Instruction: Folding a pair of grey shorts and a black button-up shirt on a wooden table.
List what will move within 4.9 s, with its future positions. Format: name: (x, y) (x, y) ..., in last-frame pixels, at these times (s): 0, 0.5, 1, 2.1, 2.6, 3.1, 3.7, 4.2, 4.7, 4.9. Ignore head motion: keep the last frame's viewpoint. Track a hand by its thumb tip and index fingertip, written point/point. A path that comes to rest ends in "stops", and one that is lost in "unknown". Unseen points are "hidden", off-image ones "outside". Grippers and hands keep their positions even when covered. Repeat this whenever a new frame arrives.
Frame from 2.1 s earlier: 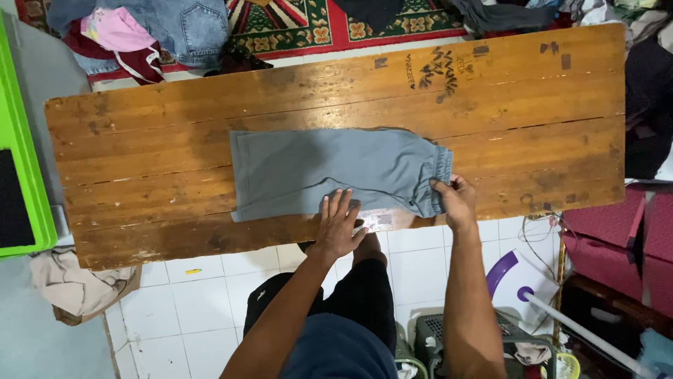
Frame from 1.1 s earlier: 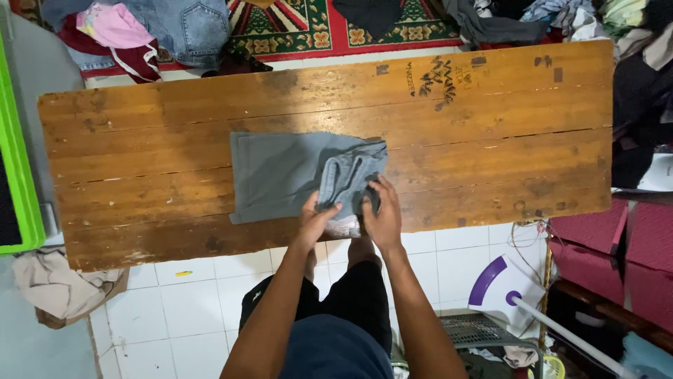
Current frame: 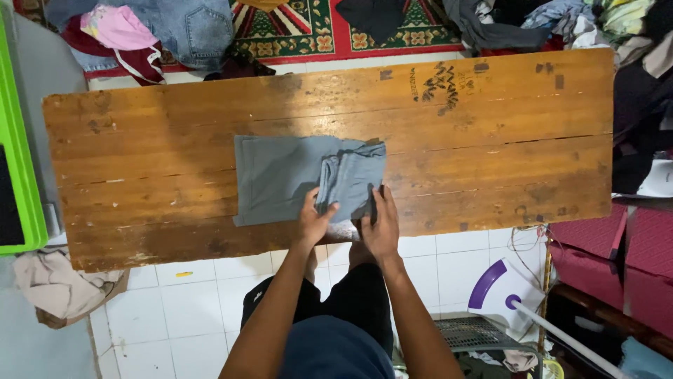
left hand: (339, 207)/(320, 191) (342, 201)/(336, 187) (338, 196)/(306, 182) (355, 152)/(350, 142) (346, 204)/(328, 178) (340, 208)/(328, 185) (322, 196)/(326, 188) (299, 178)/(307, 174) (300, 189)/(290, 170) (296, 202)/(281, 183)
right hand: (363, 214)/(378, 190) (363, 211)/(385, 185) (357, 219)/(374, 192) (368, 229)/(368, 219) (352, 190)/(357, 171) (364, 191)/(370, 184) (330, 207)/(341, 193) (316, 218)/(322, 198) (316, 231)/(319, 208) (320, 233)/(318, 208)

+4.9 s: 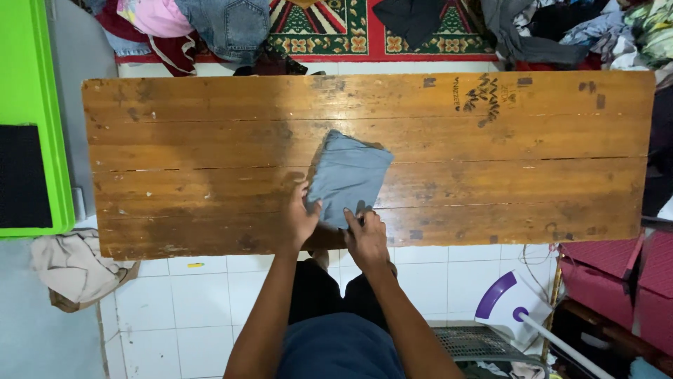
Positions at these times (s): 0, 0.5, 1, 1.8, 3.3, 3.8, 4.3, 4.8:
grey shorts: (348, 177) (349, 179) (351, 182) (355, 210) (365, 172) stops
left hand: (322, 202)/(308, 182) (326, 209)/(311, 203) (320, 208)/(311, 196) (343, 207)/(327, 183) (356, 174)/(341, 149) (355, 185)/(338, 155) (326, 178)/(308, 170) (337, 191)/(335, 186)
right hand: (345, 235)/(346, 210) (348, 232)/(351, 201) (354, 236)/(349, 203) (380, 183)/(386, 178) (386, 167)/(395, 147) (368, 174)/(388, 142) (379, 182)/(393, 149) (339, 209)/(351, 176)

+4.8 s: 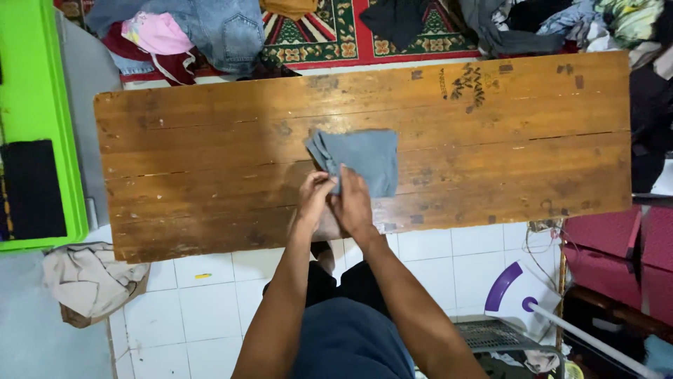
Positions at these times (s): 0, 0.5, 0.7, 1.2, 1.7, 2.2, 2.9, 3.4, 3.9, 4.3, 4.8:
grey shorts: (356, 162) (296, 210) (312, 224) (413, 206) (361, 219) (273, 281) (86, 370) (35, 296) (5, 212) outside (23, 105)
left hand: (332, 183)/(330, 179) (301, 197)/(319, 186) (306, 203)/(325, 186) (365, 232)/(332, 205) (286, 252)/(296, 218) (223, 302)/(232, 270) outside/(76, 359) (22, 323)/(43, 300) (1, 228)/(10, 221) outside (42, 141)/(26, 137)
right hand: (334, 197)/(344, 164) (305, 245)/(306, 221) (321, 213)/(325, 184) (437, 180)/(407, 159) (450, 166)/(409, 157) (341, 183)/(297, 191) (128, 299)/(131, 281) (90, 251)/(87, 232) (71, 208)/(77, 180) (34, 131)/(35, 99) (60, 115)/(73, 100)

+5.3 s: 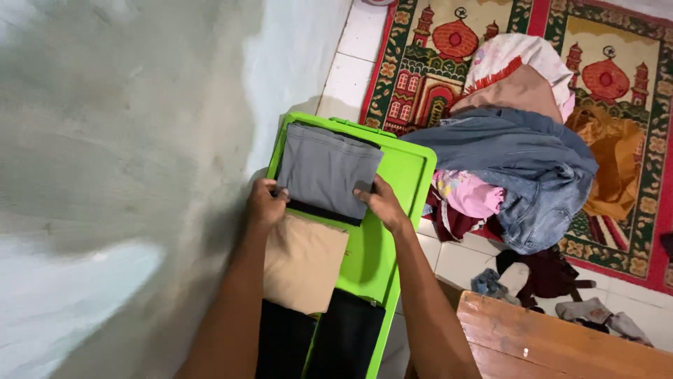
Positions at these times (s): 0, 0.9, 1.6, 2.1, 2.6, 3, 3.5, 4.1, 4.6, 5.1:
grey shorts: (328, 172) (318, 185) (321, 192) (316, 189) (316, 189) (316, 189) hidden hidden hidden hidden
left hand: (284, 193)/(274, 185) (312, 200)/(308, 165) (320, 210)/(288, 159) (291, 343)/(282, 316) outside/(268, 371) outside outside outside outside outside
right hand: (356, 193)/(358, 177) (310, 210)/(310, 177) (345, 189)/(356, 161) (366, 225)/(381, 200) (351, 337)/(347, 318) outside/(367, 364) outside outside outside outside

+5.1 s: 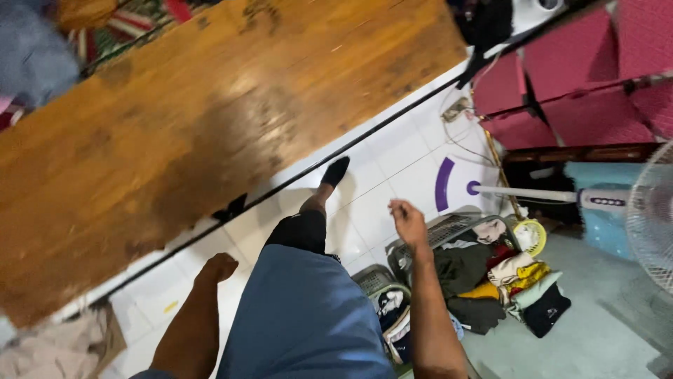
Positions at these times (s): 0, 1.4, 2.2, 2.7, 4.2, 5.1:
black button-up shirt: hidden hidden outside outside (406, 2) (349, 118)
left hand: (239, 260)/(232, 261) (396, 44)/(384, 6) (401, 51)/(390, 18) (400, 19)/(372, 18) (350, 49)/(333, 45) (342, 198)/(327, 200)
right hand: (395, 204)/(391, 202) outside outside outside outside (390, 33)/(377, 34)

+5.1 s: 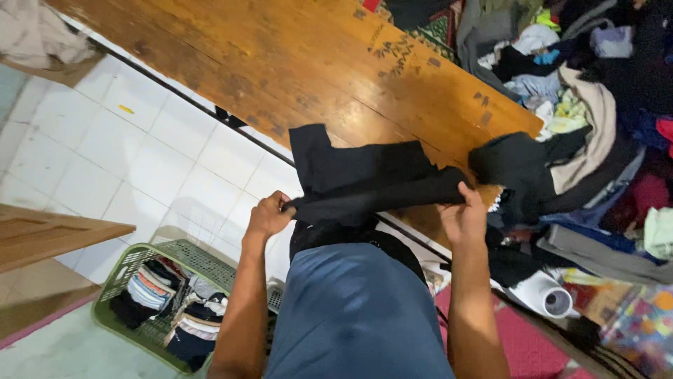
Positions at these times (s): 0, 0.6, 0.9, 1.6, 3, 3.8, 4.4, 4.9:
black button-up shirt: (368, 184) (376, 174) (327, 124) (328, 53) (314, 60) (304, 56) (298, 58) (300, 61)
left hand: (293, 215)/(286, 202) (263, 182)/(268, 180) (229, 89)/(229, 78) (239, 36)/(211, 31) (235, 99)/(241, 80) (235, 100)/(229, 94) (253, 100)/(259, 61) (252, 106)/(260, 68)
right hand: (462, 184)/(456, 173) (480, 159)/(470, 143) (464, 123)/(464, 126) (394, 135)/(396, 129) (325, 146)/(339, 141) (313, 145)/(337, 137) (321, 104)/(340, 91) (253, 80)/(256, 61)

